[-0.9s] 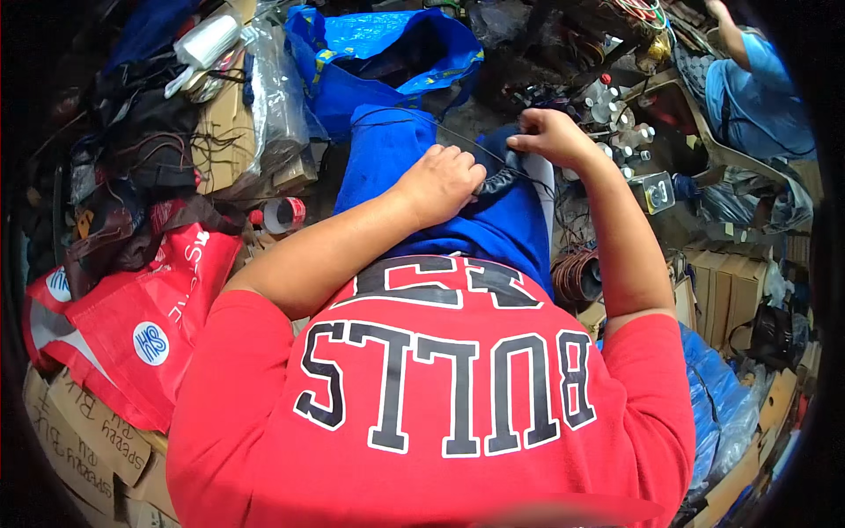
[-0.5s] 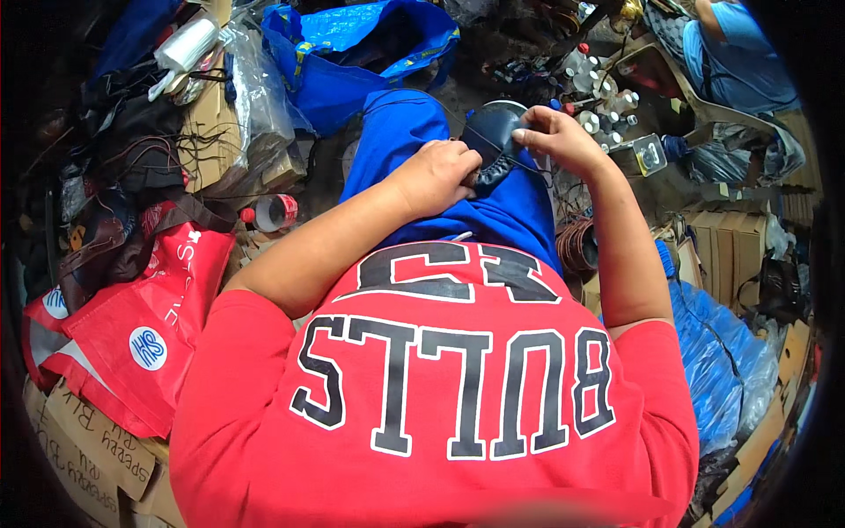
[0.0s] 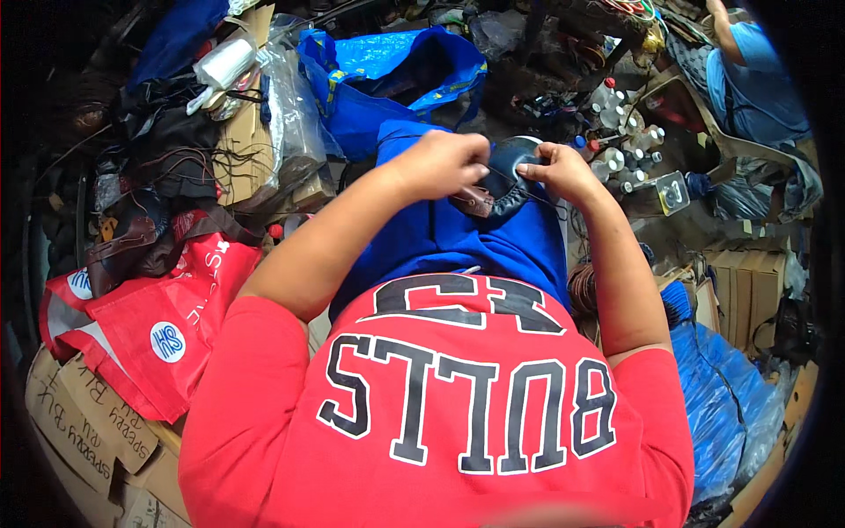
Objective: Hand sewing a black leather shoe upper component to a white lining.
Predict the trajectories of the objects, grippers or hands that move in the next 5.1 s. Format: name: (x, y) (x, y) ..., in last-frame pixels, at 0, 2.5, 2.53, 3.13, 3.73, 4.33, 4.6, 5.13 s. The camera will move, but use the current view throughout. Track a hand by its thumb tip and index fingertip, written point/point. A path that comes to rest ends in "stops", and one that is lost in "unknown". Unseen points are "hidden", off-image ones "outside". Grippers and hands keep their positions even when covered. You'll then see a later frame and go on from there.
steel sewing needle: hidden hidden hidden (528, 184) (525, 184) (533, 182) (527, 180) (511, 179)
long black thread: (544, 199) hidden hidden (532, 199) (532, 198) (481, 168) (458, 156) (413, 134)
left hand: (479, 175)/(476, 165) (531, 177)/(533, 154) (532, 177)/(534, 155) (518, 167)/(528, 147) (508, 173)/(528, 162) (513, 177)/(534, 157) (511, 179)/(535, 153) (468, 177)/(486, 165)
right hand: (518, 172)/(530, 165) (535, 209)/(550, 215) (536, 210)/(550, 217) (550, 199)/(540, 185) (544, 195)/(535, 186) (546, 191)/(534, 182) (538, 190)/(529, 181) (535, 211)/(523, 188)

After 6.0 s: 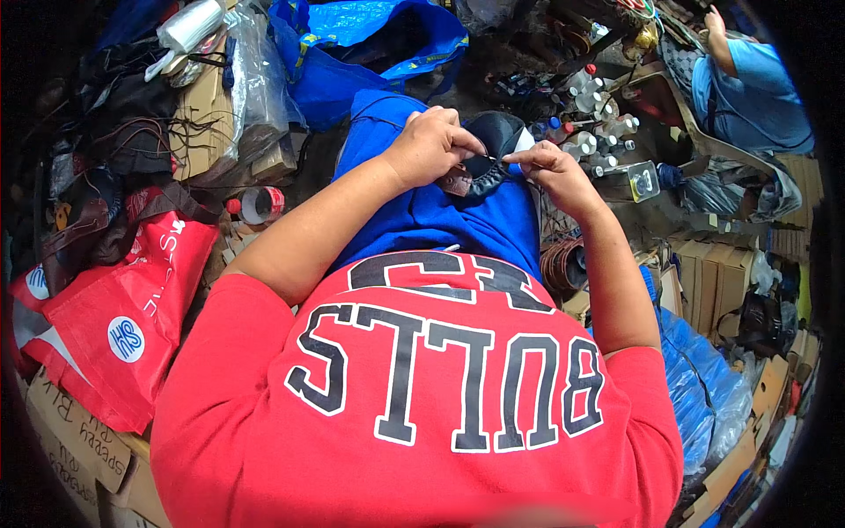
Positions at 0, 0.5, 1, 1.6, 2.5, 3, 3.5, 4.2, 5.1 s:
steel sewing needle: (487, 157) (488, 157) (489, 156) (492, 158) (498, 157) hidden hidden (517, 153) hidden
long black thread: (385, 100) (382, 103) (383, 102) (388, 104) (387, 102) (388, 103) (396, 103) (482, 155) (490, 154)
left hand: (467, 155)/(479, 151) (475, 150)/(487, 149) (464, 158)/(479, 152) (464, 157)/(480, 153) (472, 161)/(478, 152) (484, 163)/(485, 153) (480, 158)/(481, 154) (446, 162)/(434, 145) (386, 128)/(391, 127)
right hand: (530, 175)/(506, 160) (521, 170)/(505, 160) (515, 174)/(506, 157) (517, 176)/(505, 158) (517, 179)/(504, 160) (501, 162)/(506, 159) (518, 180)/(522, 178) (532, 162)/(535, 158) (571, 178)/(572, 177)

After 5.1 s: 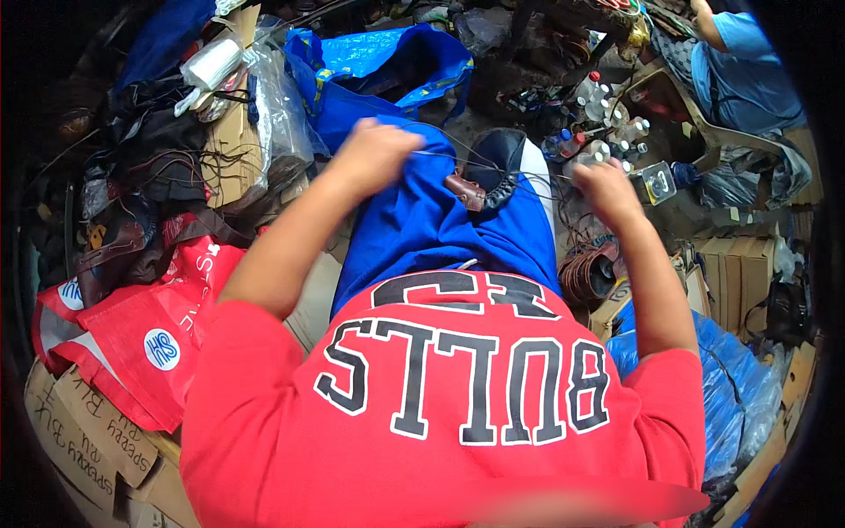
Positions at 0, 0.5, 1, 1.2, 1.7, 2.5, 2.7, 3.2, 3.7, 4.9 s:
long black thread: (502, 170) (514, 187) (527, 184) (526, 174) (523, 170) (537, 178) (534, 177) hidden hidden (509, 173)
left hand: (402, 154)/(407, 152) (467, 169)/(463, 179) (111, 160)/(106, 161) (335, 137)/(342, 110) (473, 174)/(463, 174) (498, 169)/(497, 141) (505, 172)/(497, 155) (501, 174)/(509, 166) (498, 177)/(515, 164) (431, 94)/(431, 127)
right hand: (582, 185)/(583, 184) (560, 146)/(548, 158) (743, 269)/(745, 259) (636, 214)/(638, 187) (536, 181)/(542, 188) (535, 168)/(530, 160) (533, 170)/(527, 164) (527, 190)/(520, 178) (525, 179)/(519, 177) (593, 161)/(586, 185)

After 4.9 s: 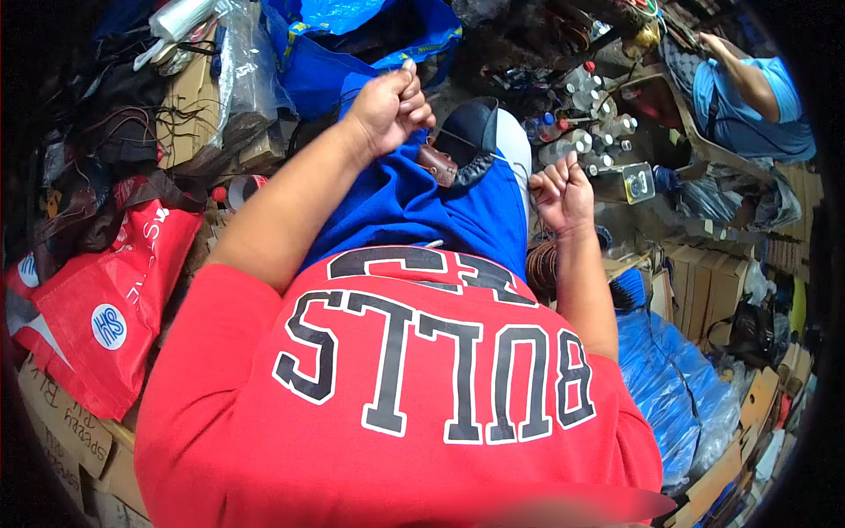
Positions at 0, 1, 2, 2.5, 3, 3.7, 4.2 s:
black leather shoe upper: (465, 143) (477, 158) (466, 161) (471, 162) (468, 162) (473, 161) (473, 156)
steel sewing needle: hidden hidden (530, 183) (495, 171) (494, 165) (491, 166) hidden
long black thread: (486, 152) (484, 174) (499, 189) (501, 187) hidden hidden (390, 93)
left hand: (413, 57)/(407, 93) (448, 201)/(453, 178) (492, 155)/(492, 133) (474, 157)/(496, 152) (486, 156)/(502, 146) (478, 152)/(498, 133) (436, 160)/(448, 156)
right hand: (577, 153)/(566, 176) (506, 134)/(509, 135) (532, 203)/(540, 214) (520, 189)/(511, 177) (517, 179)/(503, 167) (504, 182)/(494, 166) (495, 201)/(486, 173)

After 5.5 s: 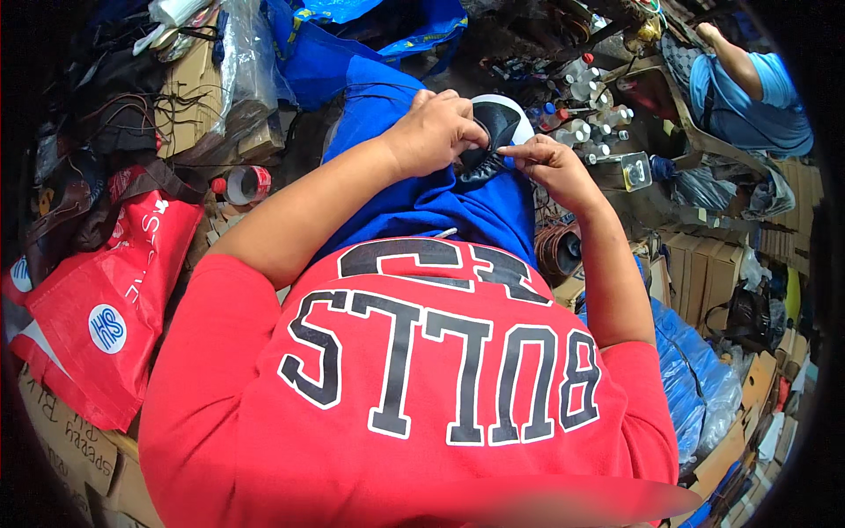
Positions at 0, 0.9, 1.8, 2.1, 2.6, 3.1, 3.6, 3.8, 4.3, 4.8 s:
long black thread: (380, 87) (479, 124) (503, 162) (475, 147) (496, 155) (527, 167) (471, 143) (446, 134) (513, 158) hidden
left hand: (469, 149)/(482, 146) (458, 146)/(455, 142) (470, 148)/(471, 141) (443, 144)/(445, 145) (517, 174)/(512, 199) unknown
right hand: (519, 169)/(501, 151) (519, 156)/(527, 157) (533, 149)/(532, 142) (521, 158)/(515, 152) (537, 93)/(517, 106) (705, 261)/(709, 258) (511, 170)/(516, 158) (551, 161)/(560, 175) (555, 154)/(547, 134) (517, 154)/(516, 147)

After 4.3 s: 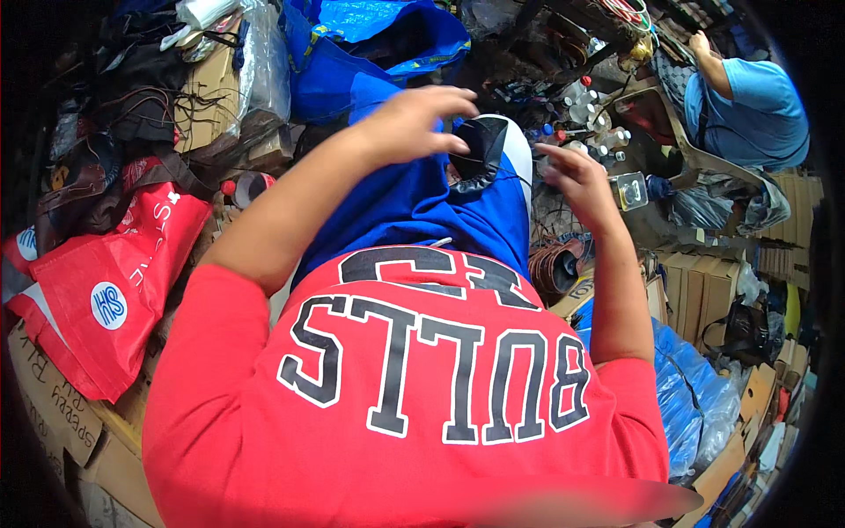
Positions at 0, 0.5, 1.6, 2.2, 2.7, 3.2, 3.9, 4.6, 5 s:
black leather shoe upper: (477, 158) (480, 163) (481, 163) (478, 157) (478, 157) (494, 157) (485, 169) stops
steel sewing needle: hidden hidden hidden (557, 160) hidden hidden hidden (512, 171) (508, 173)
long black thread: (510, 174) hidden hidden (491, 164) (512, 174) (387, 121) (387, 111) (511, 188) (510, 190)
left hand: (458, 146)/(472, 113) (494, 166)/(494, 153) (487, 153)/(502, 134) (440, 75)/(455, 92) (355, 96)/(367, 71) (470, 189)/(475, 171) (506, 169)/(508, 148) (494, 161)/(509, 156) (488, 160)/(507, 156)
right hand: (550, 171)/(542, 152) (513, 170)/(512, 163) (496, 172)/(499, 167) (582, 147)/(557, 138) (561, 217)/(565, 192) (509, 150)/(522, 158) (508, 188)/(524, 200) (530, 190)/(521, 173) (529, 188)/(520, 176)

